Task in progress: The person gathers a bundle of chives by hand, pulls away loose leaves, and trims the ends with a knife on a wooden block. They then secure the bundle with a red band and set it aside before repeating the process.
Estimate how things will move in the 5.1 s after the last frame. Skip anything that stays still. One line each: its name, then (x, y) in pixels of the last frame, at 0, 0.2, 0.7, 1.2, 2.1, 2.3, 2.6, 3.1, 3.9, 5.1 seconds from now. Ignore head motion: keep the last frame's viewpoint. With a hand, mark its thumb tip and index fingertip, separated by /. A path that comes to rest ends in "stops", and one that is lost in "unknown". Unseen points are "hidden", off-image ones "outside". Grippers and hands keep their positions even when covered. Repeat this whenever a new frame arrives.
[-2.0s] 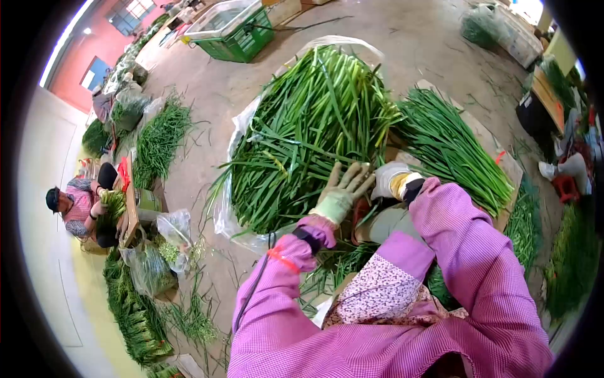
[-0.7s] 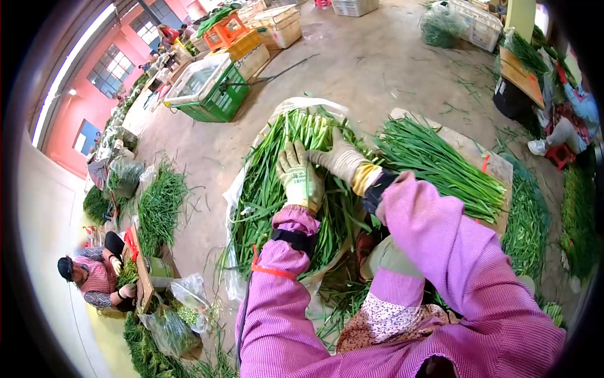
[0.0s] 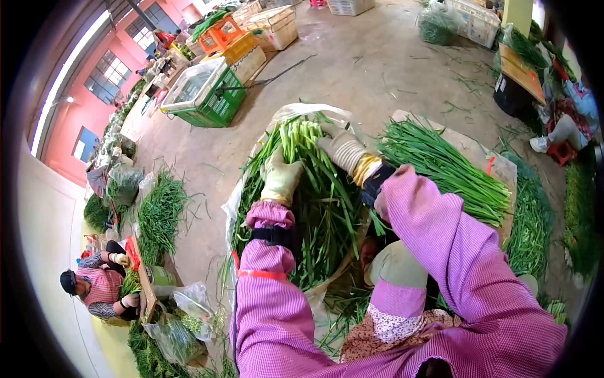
bunch of green chives: hidden hidden hidden (333, 193) (338, 200) (341, 208) (358, 213) (592, 215) (544, 323) (559, 289)
left hand: (304, 155)/(292, 142) (298, 170)/(283, 148) (292, 168)/(295, 157) (303, 164)/(297, 149) (334, 155)/(310, 138) (336, 168)/(307, 134) (331, 172)/(311, 135) (332, 174)/(319, 141) (537, 324)/(533, 329) (523, 330)/(526, 319)
right hand: (318, 137)/(320, 127) (298, 154)/(311, 130) (307, 153)/(320, 139) (324, 154)/(326, 146) (336, 159)/(339, 152) (337, 170)/(340, 164) (368, 163)/(371, 154) unknown

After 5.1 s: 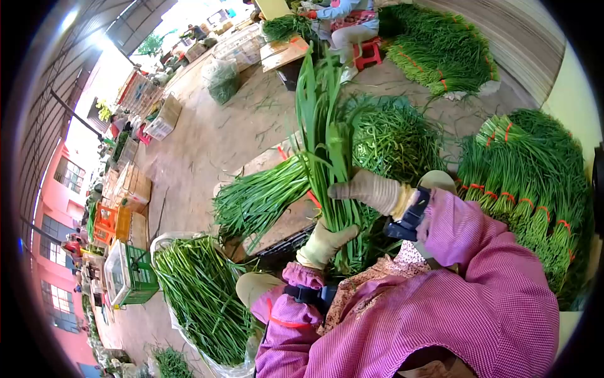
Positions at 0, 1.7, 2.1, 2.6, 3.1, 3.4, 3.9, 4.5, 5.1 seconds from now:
bunch of green chives: (330, 170) (335, 234) (328, 244) (322, 254) (320, 262) (320, 258) (317, 265) (312, 274) (321, 276)
left hand: (356, 225)/(355, 215) (328, 241)/(349, 236) (332, 258)/(342, 255) (331, 272)/(337, 266) (326, 278)/(329, 272) (329, 276)/(331, 268) (325, 288)/(326, 277) (322, 293)/(320, 277) (324, 301)/(322, 280)
right hand: (330, 193)/(319, 176) (363, 279)/(333, 270) (363, 190)/(361, 163) (383, 147)/(376, 144) (386, 140)/(384, 141) (346, 206)/(356, 215) (360, 180)/(358, 184) (384, 169)/(391, 159) (356, 210)/(356, 210)

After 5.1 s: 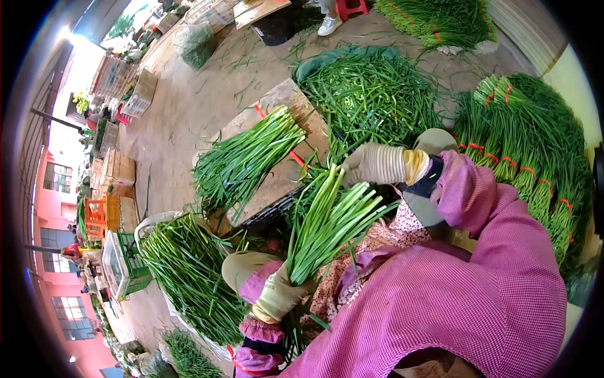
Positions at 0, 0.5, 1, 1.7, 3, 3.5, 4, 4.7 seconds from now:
bunch of green chives: (310, 253) (306, 253) (308, 252) (303, 249) (285, 262) (280, 274) (287, 272) (278, 273)
left hand: (314, 282)/(311, 258) (303, 278)/(290, 252) (307, 278)/(290, 246) (297, 275)/(286, 251) (294, 294)/(288, 272) (286, 303)/(294, 287) (293, 302)/(300, 284) (285, 294)/(290, 294)
right hand: (345, 177)/(345, 176) (336, 206)/(337, 187) (341, 175)/(342, 169) (340, 178)/(336, 174) (315, 147)/(306, 161) (326, 130)/(322, 138) (301, 209)/(299, 207) (332, 142)/(334, 155)

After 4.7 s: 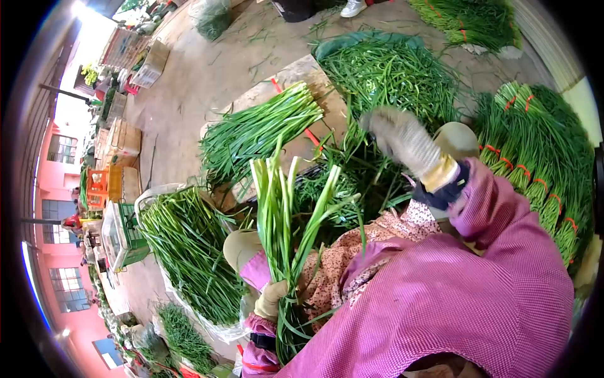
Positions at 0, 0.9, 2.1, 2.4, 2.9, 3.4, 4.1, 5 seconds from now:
bunch of green chives: (285, 257) (266, 247) (299, 280) (312, 266) (306, 262) (305, 263) (318, 257) (311, 261)
left hand: (291, 281)/(295, 280) (283, 277)/(285, 264) (242, 301)/(192, 243) (288, 267)/(328, 243) (298, 261)/(320, 245) (308, 262)/(320, 245) (326, 254)/(323, 238) (315, 258)/(319, 246)
right hand: (361, 123)/(360, 137) (336, 223)/(325, 218) (293, 198)/(263, 231) (293, 200)/(282, 216) (300, 231)/(315, 198) (311, 218)/(309, 214) (318, 224)/(326, 210) (341, 158)/(345, 152)

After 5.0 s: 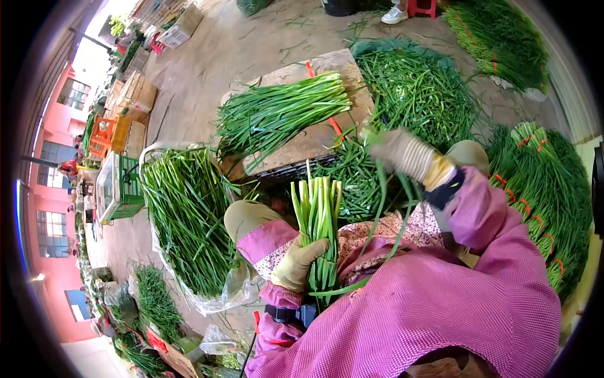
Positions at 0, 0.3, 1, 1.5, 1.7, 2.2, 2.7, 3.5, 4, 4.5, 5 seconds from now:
bunch of green chives: (321, 241) (325, 244) (320, 250) (315, 248) (317, 254) (311, 249) (315, 251) stops
single chive stalk: hidden hidden hidden hidden hidden hidden hidden hidden hidden (327, 218) (411, 39)
left hand: (327, 238)/(331, 227) (333, 236)/(337, 225) (282, 232)/(327, 218) (310, 240)/(324, 232) (307, 236)/(322, 232) (289, 229)/(317, 226) (317, 245)/(322, 225) (304, 253)/(329, 234) (300, 250)/(325, 231) (298, 248)/(323, 233) (302, 252)/(329, 235)
right hand: (368, 148)/(373, 144) (368, 147)/(374, 133) (363, 169)/(365, 174) (358, 171)/(363, 170) (320, 236)/(325, 210) (362, 221)/(363, 218) (319, 222)/(326, 205) (359, 132)/(342, 130) (323, 204)/(316, 192) (335, 204)/(330, 187) (448, 15)/(441, 19)

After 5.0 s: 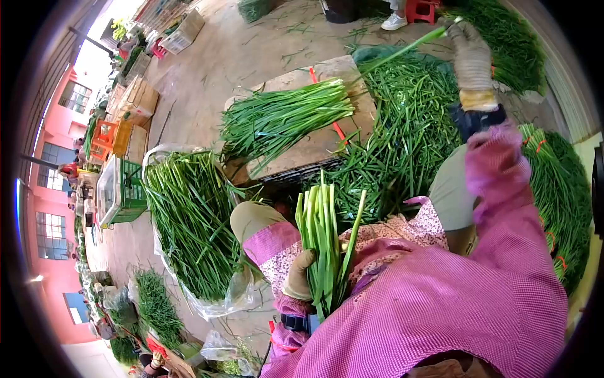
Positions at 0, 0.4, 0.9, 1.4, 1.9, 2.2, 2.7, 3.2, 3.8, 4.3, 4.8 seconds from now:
bunch of green chives: (326, 250) (330, 250) (333, 252) (339, 247) (333, 247) (335, 245) (350, 220) (461, 96) (408, 188) (189, 32) (302, 93)
left hand: (311, 251)/(336, 235) (314, 247)/(339, 228) (323, 251)/(329, 222) (340, 257)/(336, 219) (319, 247)/(337, 222) (328, 241)/(334, 221) (342, 251)/(351, 222) (306, 234)/(291, 203) (425, 191)/(392, 154) (226, 30)/(217, 12) (310, 96)/(310, 80)
right hand: (448, 21)/(442, 25) (361, 134)/(349, 125) (337, 180)/(330, 181) (351, 171)/(360, 168) (359, 129)/(335, 129) (360, 174)/(339, 177) (353, 122)/(331, 127) (494, 7)/outside (408, 143)/(397, 115) (414, 52)/(401, 48) (369, 95)/(365, 96)

